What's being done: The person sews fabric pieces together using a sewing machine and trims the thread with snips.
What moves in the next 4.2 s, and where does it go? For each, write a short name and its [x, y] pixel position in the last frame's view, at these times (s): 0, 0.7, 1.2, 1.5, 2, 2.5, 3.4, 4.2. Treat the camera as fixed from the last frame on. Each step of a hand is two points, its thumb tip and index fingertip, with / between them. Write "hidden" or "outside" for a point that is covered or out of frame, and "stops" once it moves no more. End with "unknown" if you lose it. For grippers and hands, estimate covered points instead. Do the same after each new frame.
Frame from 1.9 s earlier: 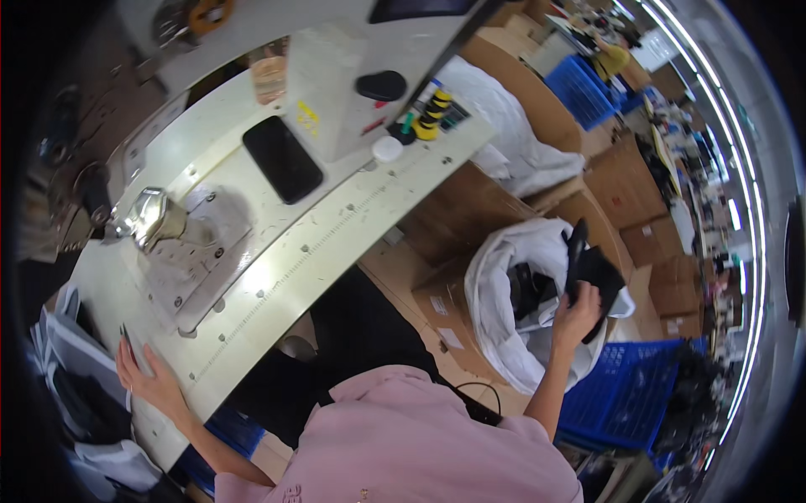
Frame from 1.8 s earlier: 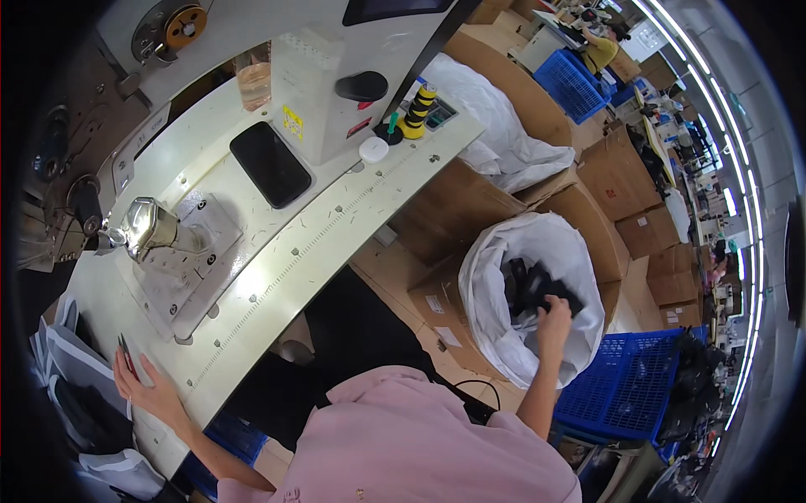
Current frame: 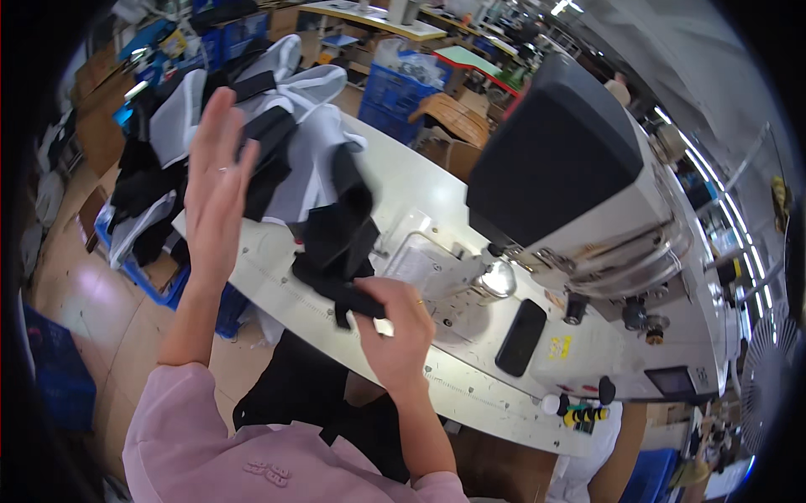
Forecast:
black and gray fabric brace: [338, 245] [403, 274] [398, 243] [406, 252] [431, 318] [432, 300] [424, 312] [439, 320]
left hand: [241, 171]/[232, 101] [381, 261]/[416, 259] [418, 185]/[433, 175] [426, 192]/[440, 180] [434, 278]/[453, 274] [433, 284]/[455, 274] [419, 296]/[444, 281] [440, 288]/[461, 279]
right hand: [353, 305]/[364, 266] [454, 294]/[458, 274] [501, 260]/[501, 267] [509, 273]/[512, 276] [492, 304]/[496, 309] [496, 321]/[494, 302] [472, 326]/[476, 317] [469, 309]/[485, 294]

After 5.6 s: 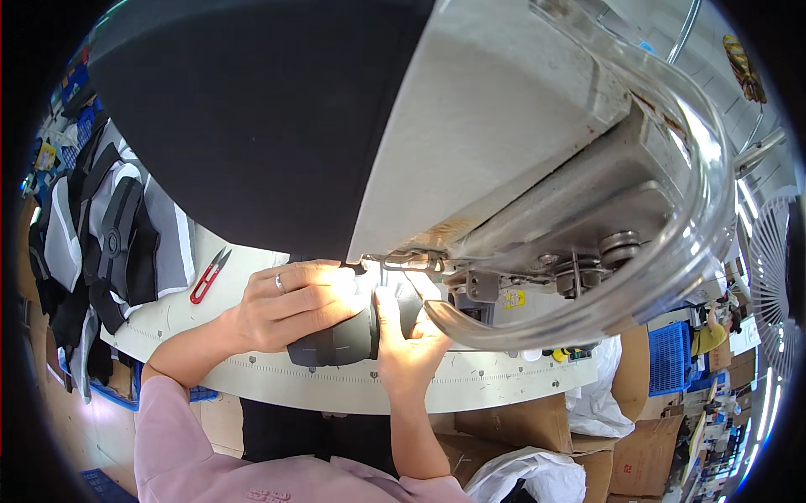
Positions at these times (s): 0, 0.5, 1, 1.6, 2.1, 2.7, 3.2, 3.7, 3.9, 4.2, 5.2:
black and gray fabric brace: [353, 331] [355, 322] [359, 312] [372, 291] [366, 293] [358, 280] [347, 269] [278, 295] [259, 316] [240, 357] [326, 348]
left hand: [329, 321]/[351, 301] [330, 305]/[349, 289] [333, 307]/[341, 297] [323, 286]/[340, 282] [337, 298]/[345, 291] [326, 272]/[351, 270] [331, 271]/[346, 255] [266, 299]/[251, 248] [233, 338]/[224, 273] [182, 398]/[184, 272] [304, 333]/[292, 303]
right hand: [376, 299]/[398, 280] [382, 296]/[404, 280] [383, 298]/[404, 275] [381, 315]/[400, 291] [384, 306]/[387, 299] [374, 293]/[379, 278] [384, 296]/[390, 281] [291, 328]/[321, 290] [254, 372]/[266, 330] [250, 391]/[250, 354] [389, 302]/[398, 305]

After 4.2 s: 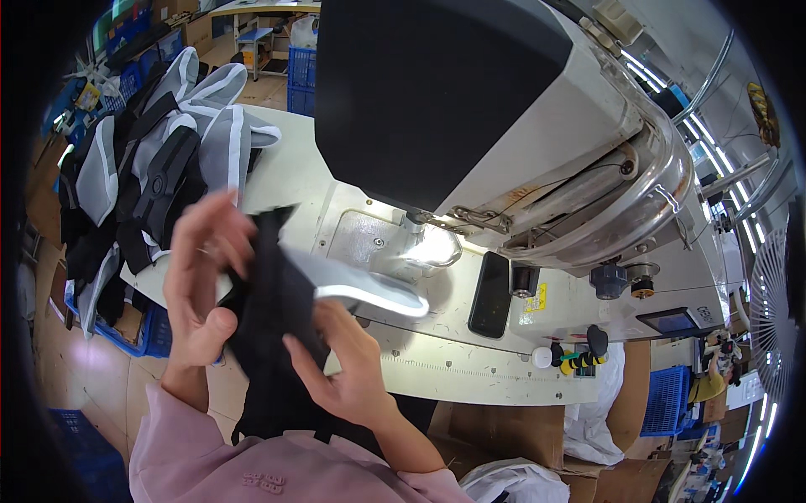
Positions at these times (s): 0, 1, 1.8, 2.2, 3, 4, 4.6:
black and gray fabric brace: [287, 302] [363, 314] [361, 318] [360, 315] [357, 310] [373, 298] [397, 294]
left hand: [230, 322]/[247, 214] [347, 294]/[340, 265] [382, 255]/[378, 231] [386, 251]/[380, 235] [386, 249]/[374, 240] [354, 364]/[384, 348] [367, 336]/[401, 317]
right hand: [284, 341]/[293, 303] [427, 282]/[435, 286] [429, 289]/[430, 272] [428, 289]/[428, 270] [431, 286]/[433, 265] [429, 320]/[411, 295] [438, 304]/[444, 277]

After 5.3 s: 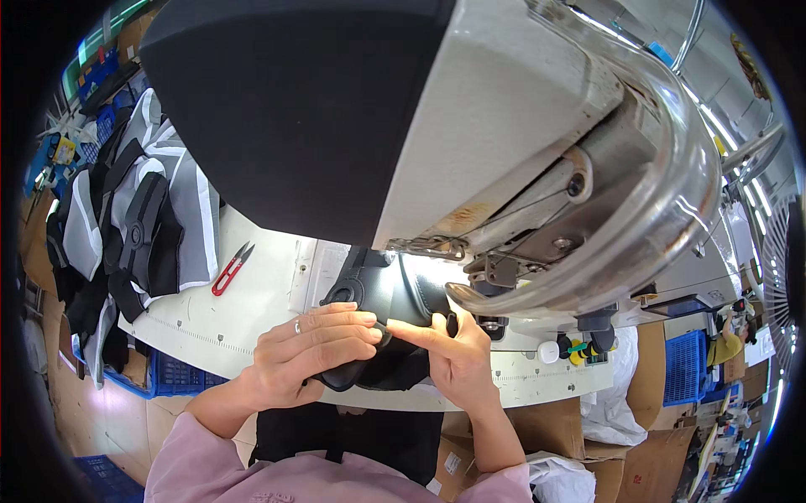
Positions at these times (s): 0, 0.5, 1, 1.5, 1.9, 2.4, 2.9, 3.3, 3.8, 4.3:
black and gray fabric brace: [384, 308] [389, 315] [405, 312] [410, 304] [413, 303] [360, 323] [372, 285] [362, 289] [369, 299] [375, 300]
left hand: [319, 363]/[368, 345] [322, 339]/[372, 321] [331, 320]/[375, 303] [344, 302]/[382, 286] [340, 296]/[377, 283] [303, 280]/[315, 266] [347, 263]/[355, 260] [355, 314]/[367, 306] [349, 300]/[357, 295] [358, 294]/[362, 288]
right hand: [425, 334]/[392, 320] [427, 326]/[427, 312] [449, 294]/[454, 300] [451, 288]/[456, 281] [453, 296]/[463, 283] [410, 306]/[431, 287] [442, 245]/[447, 247] [435, 252]/[438, 255] [436, 251]/[437, 257] [437, 254]/[436, 262]

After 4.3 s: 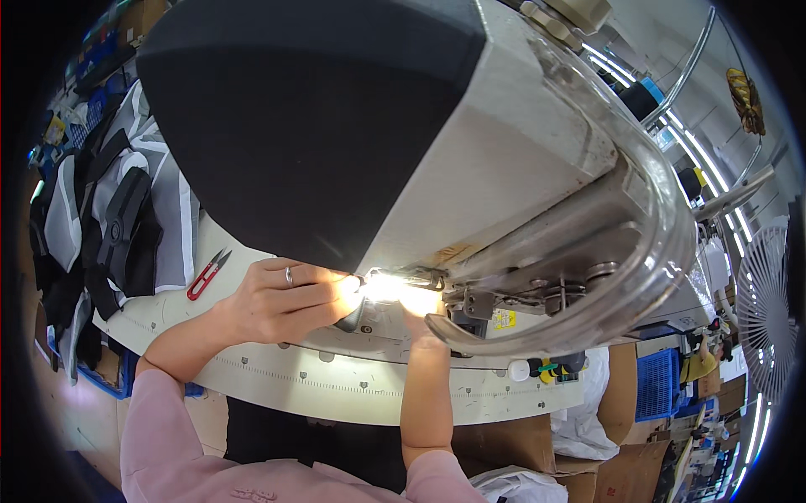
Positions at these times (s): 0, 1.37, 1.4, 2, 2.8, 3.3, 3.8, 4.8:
red thread snips: [208, 274] [208, 274] [208, 274] [208, 274] [208, 274] [208, 274] [203, 295] [197, 331]
black and gray fabric brace: [349, 314] [247, 345] [256, 350] [323, 345] [316, 338] [323, 335] [357, 350] [330, 354]
left hand: [334, 310]/[338, 304] [249, 281]/[253, 231] [260, 282]/[267, 235] [335, 239]/[341, 234] [335, 227]/[340, 217] [334, 222]/[342, 209] [258, 236]/[259, 216] [204, 341]/[206, 322]
right hand: [412, 271]/[411, 278] [255, 345]/[274, 340] [265, 347]/[286, 344] [359, 306]/[354, 318] [356, 303]/[355, 302] [365, 300]/[358, 306] [346, 349]/[362, 339] [313, 383]/[311, 370]

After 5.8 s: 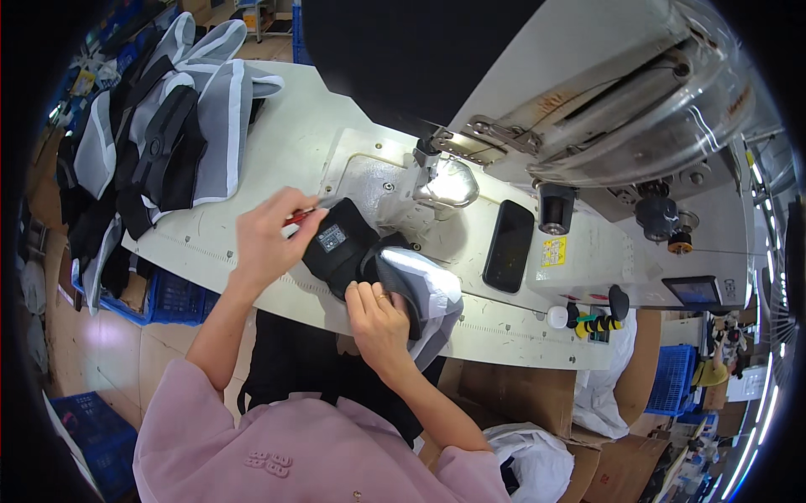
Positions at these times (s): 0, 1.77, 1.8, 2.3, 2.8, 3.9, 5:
red thread snips: [302, 216] [269, 209] stops
black and gray fabric brace: [171, 146] [171, 146] [171, 146] [182, 139] [186, 79] [331, 182] [398, 245]
left hand: [329, 215]/[318, 207] [226, 192]/[215, 162] [222, 184]/[210, 153] [196, 133]/[155, 118] [194, 90]/[160, 9] [383, 119]/[404, 97] [388, 209]/[407, 192]
right hand: [352, 303]/[353, 290] [459, 326]/[460, 320] [441, 318]/[443, 312] [393, 286]/[396, 284] [476, 245]/[473, 249] [478, 150]/[485, 154] [453, 237]/[457, 241]

